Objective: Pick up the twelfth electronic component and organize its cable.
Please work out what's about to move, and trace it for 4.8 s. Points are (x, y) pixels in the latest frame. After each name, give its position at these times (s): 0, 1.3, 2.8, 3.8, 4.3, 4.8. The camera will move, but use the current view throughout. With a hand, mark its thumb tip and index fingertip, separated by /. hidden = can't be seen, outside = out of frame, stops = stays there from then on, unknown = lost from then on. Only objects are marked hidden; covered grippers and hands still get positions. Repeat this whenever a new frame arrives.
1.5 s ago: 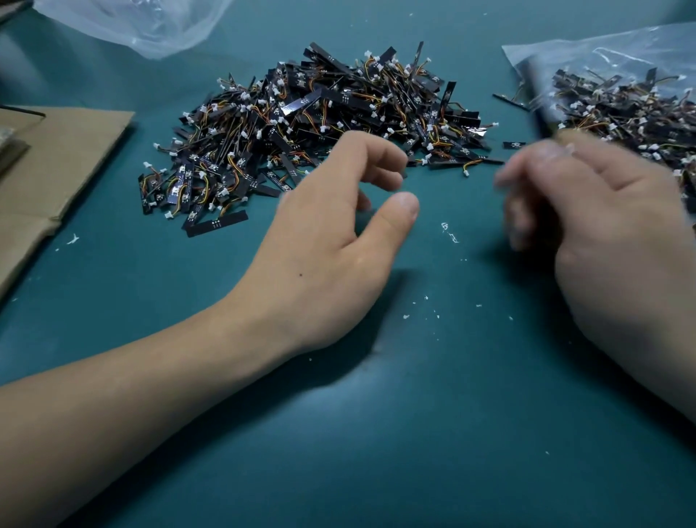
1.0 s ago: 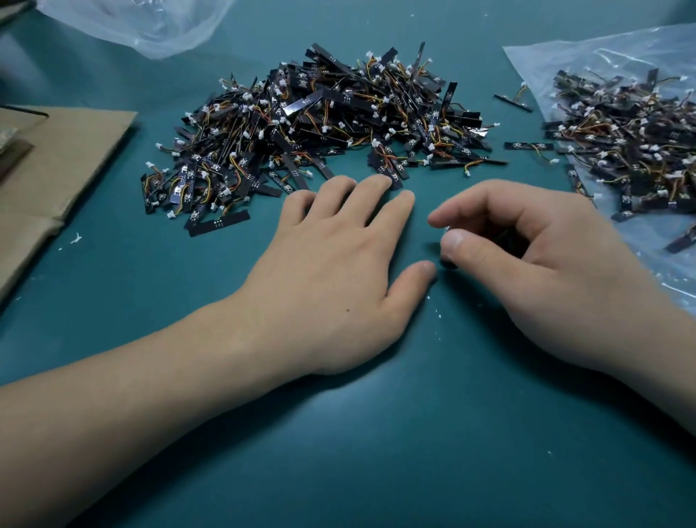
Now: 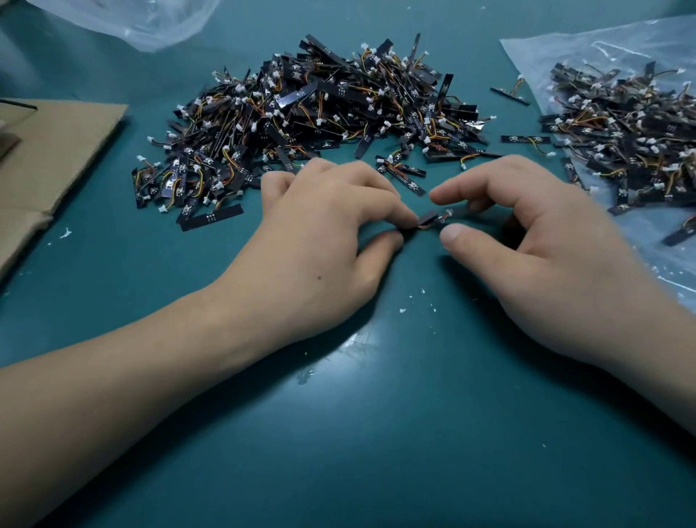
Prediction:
black circuit strip with cable: (431, 220) (414, 238) (433, 227) (427, 239) (435, 229) (433, 233)
left hand: (406, 233)/(423, 224) (433, 254)/(416, 238) (416, 224)/(410, 232) (411, 238)/(405, 246) (422, 226)/(414, 230) (419, 230)/(413, 229)
right hand: (442, 229)/(431, 205) (434, 227)/(449, 206) (445, 230)/(443, 235) (438, 238)/(441, 244) (448, 230)/(447, 237) (444, 236)/(441, 238)

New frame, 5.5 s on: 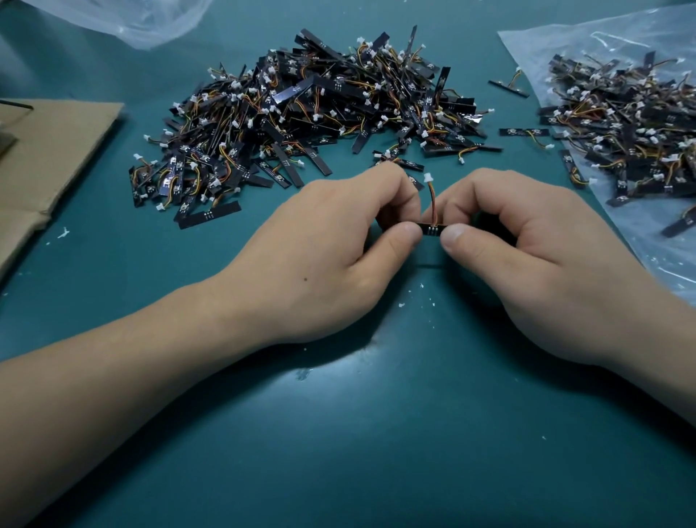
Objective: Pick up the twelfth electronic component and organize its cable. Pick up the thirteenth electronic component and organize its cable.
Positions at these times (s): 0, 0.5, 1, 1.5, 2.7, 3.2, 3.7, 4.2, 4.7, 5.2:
black circuit strip with cable: hidden hidden hidden (416, 168) hidden (416, 193) (426, 202) (436, 213) (416, 219) (428, 220)
left hand: (417, 226)/(413, 226) (418, 228)/(413, 228) (412, 210)/(412, 209) (407, 236)/(411, 185) (414, 251)/(437, 198) (400, 231)/(414, 221) (408, 237)/(434, 243) (420, 188)/(413, 157) (421, 225)/(425, 215) (423, 226)/(421, 227)
right hand: (442, 232)/(446, 241) (440, 233)/(444, 239) (438, 233)/(491, 271) (453, 211)/(441, 218) (437, 232)/(415, 209) (426, 248)/(404, 208) (429, 245)/(416, 238) (447, 218)/(449, 224) (441, 224)/(441, 228) (444, 222)/(451, 200)

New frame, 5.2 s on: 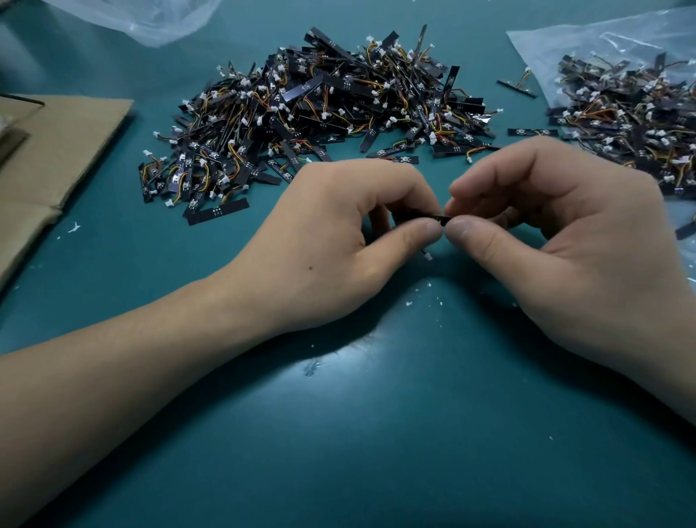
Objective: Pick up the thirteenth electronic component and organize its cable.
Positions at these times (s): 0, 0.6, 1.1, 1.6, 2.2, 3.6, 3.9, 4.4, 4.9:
black circuit strip with cable: (435, 218) (430, 217) (431, 218) (430, 225) (430, 225) (435, 239) (626, 13) hidden hidden
black circuit strip with cable: (396, 160) (396, 160) (396, 160) (396, 160) (396, 160) (396, 160) (396, 160) (422, 211) (425, 253)
left hand: (430, 223)/(428, 224) (430, 224)/(419, 221) (435, 226)/(420, 223) (434, 230)/(419, 228) (432, 234)/(422, 231) (408, 178)/(415, 182) (411, 221)/(405, 166) (393, 204)/(408, 197) (421, 228)/(426, 213)
right hand: (451, 220)/(459, 197) (449, 223)/(463, 206) (448, 227)/(459, 209) (439, 237)/(452, 218) (445, 237)/(458, 227) (442, 242)/(493, 276) (477, 174)/(453, 198) (440, 233)/(431, 207) (443, 229)/(451, 276)

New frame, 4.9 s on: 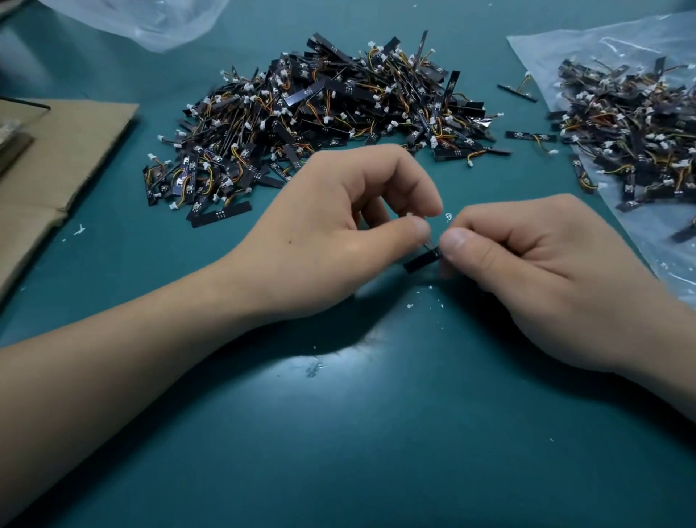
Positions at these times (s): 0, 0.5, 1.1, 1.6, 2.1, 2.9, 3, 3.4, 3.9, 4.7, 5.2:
black circuit strip with cable: (428, 257) (446, 215) (442, 218) (442, 225) (441, 225) (443, 227) (444, 221) (488, 185) hidden hidden hidden
black circuit strip with cable: hidden hidden hidden hidden hidden hidden hidden hidden hidden (421, 238) (444, 211)
left hand: (423, 231)/(428, 217) (438, 217)/(426, 223) (431, 222)/(413, 228) (433, 225)/(418, 230) (433, 224)/(422, 228) (433, 222)/(421, 227) (431, 217)/(419, 225) (402, 174)/(381, 172) (402, 228)/(396, 194) (388, 212)/(428, 234) (426, 210)/(420, 229)
right hand: (445, 233)/(454, 279) (455, 219)/(447, 256) (450, 226)/(462, 230) (448, 235)/(460, 238) (446, 234)/(461, 237) (445, 239)/(462, 243) (447, 232)/(460, 238) (501, 191)/(532, 251) (431, 259)/(423, 270) (424, 258)/(439, 258) (452, 216)/(459, 234)

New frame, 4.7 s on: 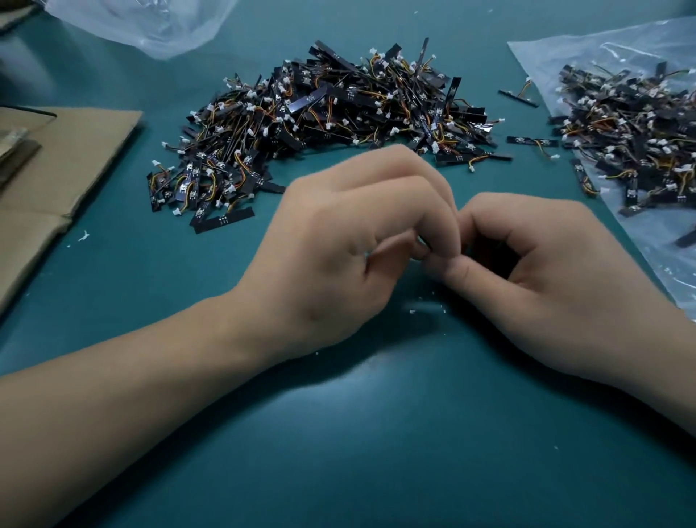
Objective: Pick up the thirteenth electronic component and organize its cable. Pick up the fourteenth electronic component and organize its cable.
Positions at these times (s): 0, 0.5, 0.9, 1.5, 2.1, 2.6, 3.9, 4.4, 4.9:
black circuit strip with cable: (422, 244) (445, 217) (453, 218) (453, 227) (450, 235) (449, 234) hidden hidden hidden
black circuit strip with cable: hidden hidden hidden hidden hidden hidden (399, 210) (416, 213) (448, 213)
black circuit strip with cable: hidden hidden hidden hidden hidden hidden (388, 216) (404, 196) (419, 220)
left hand: (389, 218)/(429, 240) (427, 216)/(421, 235) (427, 215)/(425, 239) (422, 223)/(421, 253) (419, 226)/(414, 255) (413, 224)/(409, 252) (377, 215)/(396, 193) (387, 196)/(407, 156) (421, 185)/(432, 167)
right hand: (425, 264)/(440, 264) (454, 222)/(460, 240) (469, 218)/(461, 247) (468, 228)/(466, 258) (462, 238)/(466, 266) (467, 235)/(469, 265) (443, 249)/(428, 250) (446, 245)/(434, 192) (445, 224)/(456, 230)

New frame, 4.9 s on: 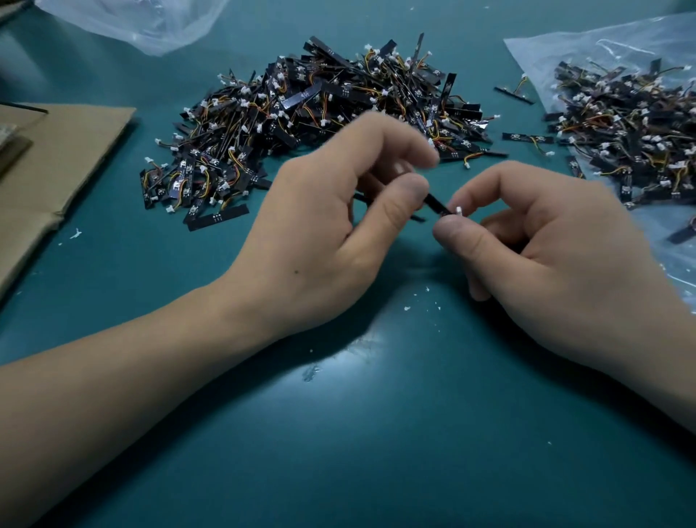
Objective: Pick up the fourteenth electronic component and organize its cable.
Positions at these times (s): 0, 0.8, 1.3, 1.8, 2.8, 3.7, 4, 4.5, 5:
black circuit strip with cable: (442, 209) (501, 187) (511, 171) (496, 191) (449, 215) (444, 216) (445, 212) (438, 210) (439, 214)
black circuit strip with cable: (413, 217) (446, 223) (392, 277) hidden hidden hidden hidden hidden hidden
left hand: (415, 181)/(426, 163) (432, 229)/(439, 201) (346, 231)/(408, 188) (340, 222)/(398, 216) (421, 217)/(423, 210) (413, 214)/(405, 232) (415, 207)/(407, 230) (407, 193)/(404, 215) (413, 196)/(407, 216)
right hand: (439, 220)/(451, 226) (472, 193)/(457, 215) (487, 184)/(454, 194) (456, 209)/(442, 216) (466, 194)/(456, 227) (458, 205)/(468, 215) (457, 200)/(471, 208) (454, 202)/(468, 218) (453, 209)/(458, 229)

